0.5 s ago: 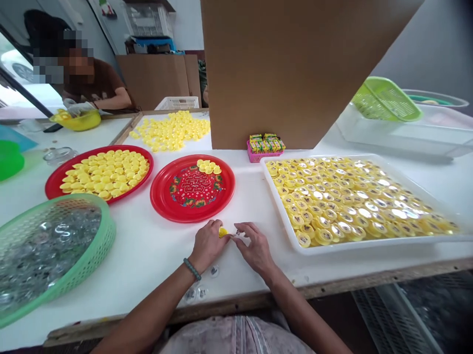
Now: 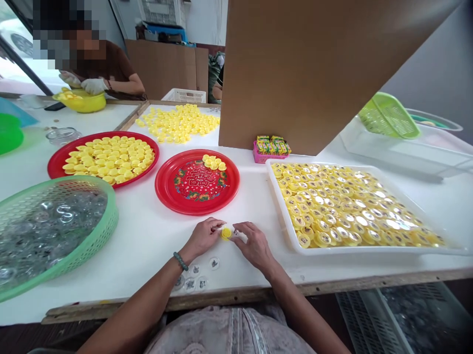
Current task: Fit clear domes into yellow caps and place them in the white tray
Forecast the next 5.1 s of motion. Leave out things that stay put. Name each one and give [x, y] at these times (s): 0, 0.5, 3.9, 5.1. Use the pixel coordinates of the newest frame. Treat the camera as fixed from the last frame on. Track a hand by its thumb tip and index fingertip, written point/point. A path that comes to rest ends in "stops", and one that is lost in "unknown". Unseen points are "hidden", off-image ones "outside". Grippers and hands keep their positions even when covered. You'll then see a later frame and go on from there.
clear plastic dome: [214, 264] [214, 264] hidden [220, 226]
left hand: [220, 231]/[227, 224] [221, 236]/[231, 230] [243, 227]/[236, 226] [220, 227]/[222, 224]
right hand: [234, 237]/[231, 228] [230, 240]/[231, 239] [268, 254]/[262, 249] [226, 224]/[222, 227]

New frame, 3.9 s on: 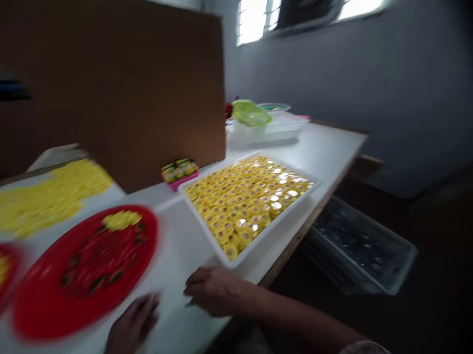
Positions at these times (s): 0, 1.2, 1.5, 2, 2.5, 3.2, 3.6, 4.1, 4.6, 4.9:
clear plastic dome: hidden [134, 311] [138, 309] [141, 306] [143, 306] [143, 310] [145, 315] [156, 301] [158, 298] [159, 296]
yellow cap: hidden [111, 228] [111, 228] [111, 228] [111, 228] [111, 228] [111, 228] [111, 228] [112, 223] [89, 242]
left hand: [163, 290]/[162, 290] [120, 324]/[127, 313] [126, 321]/[129, 316] [133, 320]/[135, 308] [133, 316]/[133, 313] [135, 313]/[135, 320] [139, 314]/[140, 319] [93, 240]/[106, 225] [104, 225]/[111, 220] [94, 244]/[93, 242]
right hand: [193, 305]/[188, 303] [123, 315]/[126, 319] [130, 312]/[133, 316] [133, 313]/[140, 317] [141, 310]/[134, 308] [142, 322]/[125, 307] [141, 327]/[125, 318] [154, 306]/[140, 298] unknown

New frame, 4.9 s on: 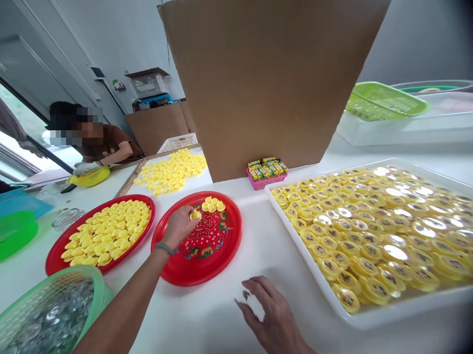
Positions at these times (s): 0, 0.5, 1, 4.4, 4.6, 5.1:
clear plastic dome: [245, 295] [249, 313] [243, 312] hidden hidden hidden
yellow cap: [195, 215] [232, 307] [232, 313] hidden hidden hidden
left hand: [197, 218]/[196, 216] [234, 308]/[227, 314] [223, 309]/[233, 296] unknown
right hand: [246, 299]/[241, 284] [245, 323]/[243, 305] [244, 325]/[239, 310] [397, 246]/[382, 235] [311, 323]/[299, 311] outside

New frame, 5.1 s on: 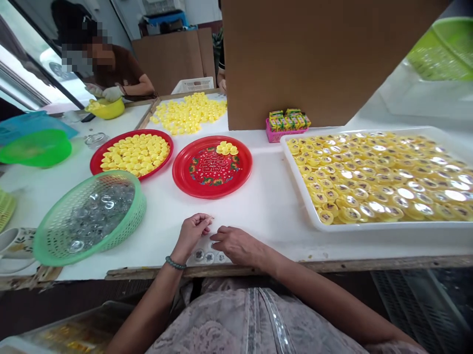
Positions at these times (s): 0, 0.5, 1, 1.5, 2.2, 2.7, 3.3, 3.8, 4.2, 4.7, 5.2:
clear plastic dome: [211, 241] [220, 221] [226, 210] [228, 208] [229, 207] [231, 209] [230, 207] [238, 202] [237, 204] [238, 202] [244, 203]
yellow cap: [220, 150] [220, 150] [220, 150] [220, 150] [220, 150] [220, 150] [220, 150] [220, 150] [220, 147] [215, 151] [229, 208]
left hand: [212, 219]/[211, 219] [218, 221]/[222, 219] [225, 207]/[226, 209] [226, 206]/[225, 207] [230, 208]/[229, 204] [229, 208]/[228, 208] [230, 205]/[231, 207] [232, 194]/[233, 194] [218, 149]/[220, 143] [218, 151]/[219, 145] [234, 208]/[235, 208]
right hand: [221, 249]/[217, 253] [225, 226]/[222, 228] [231, 213]/[229, 215] [229, 208]/[230, 213] [231, 212]/[228, 202] [234, 211]/[229, 207] [233, 213]/[228, 200] [238, 207]/[235, 196] [237, 210]/[234, 196] [238, 208]/[235, 195] [243, 208]/[242, 199]

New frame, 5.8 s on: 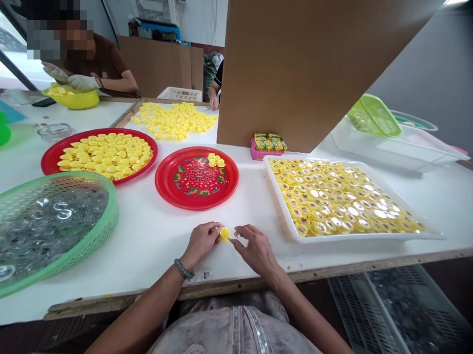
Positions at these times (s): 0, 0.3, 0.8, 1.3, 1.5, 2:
clear plastic dome: [235, 233] [232, 235] [246, 238] [241, 236] [241, 236] [235, 235]
yellow cap: [224, 233] [227, 235] [230, 234] [233, 237] stops
left hand: [219, 229]/[224, 228] [221, 231]/[226, 232] [225, 239]/[241, 228] [231, 240]/[234, 236] [229, 240]/[234, 236] [228, 233]/[236, 234]
right hand: [234, 239]/[232, 232] [232, 239]/[231, 234] [242, 242]/[242, 235] [242, 244]/[240, 233] [241, 242]/[238, 233] [238, 238]/[232, 235]

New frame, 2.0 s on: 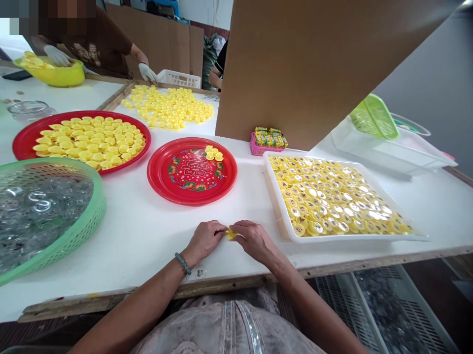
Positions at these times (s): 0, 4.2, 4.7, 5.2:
left hand: [225, 231]/[233, 231] [214, 155]/[210, 152] [216, 154]/[213, 154] [220, 156]/[219, 150]
right hand: [235, 236]/[228, 232] [263, 252]/[257, 255] unknown

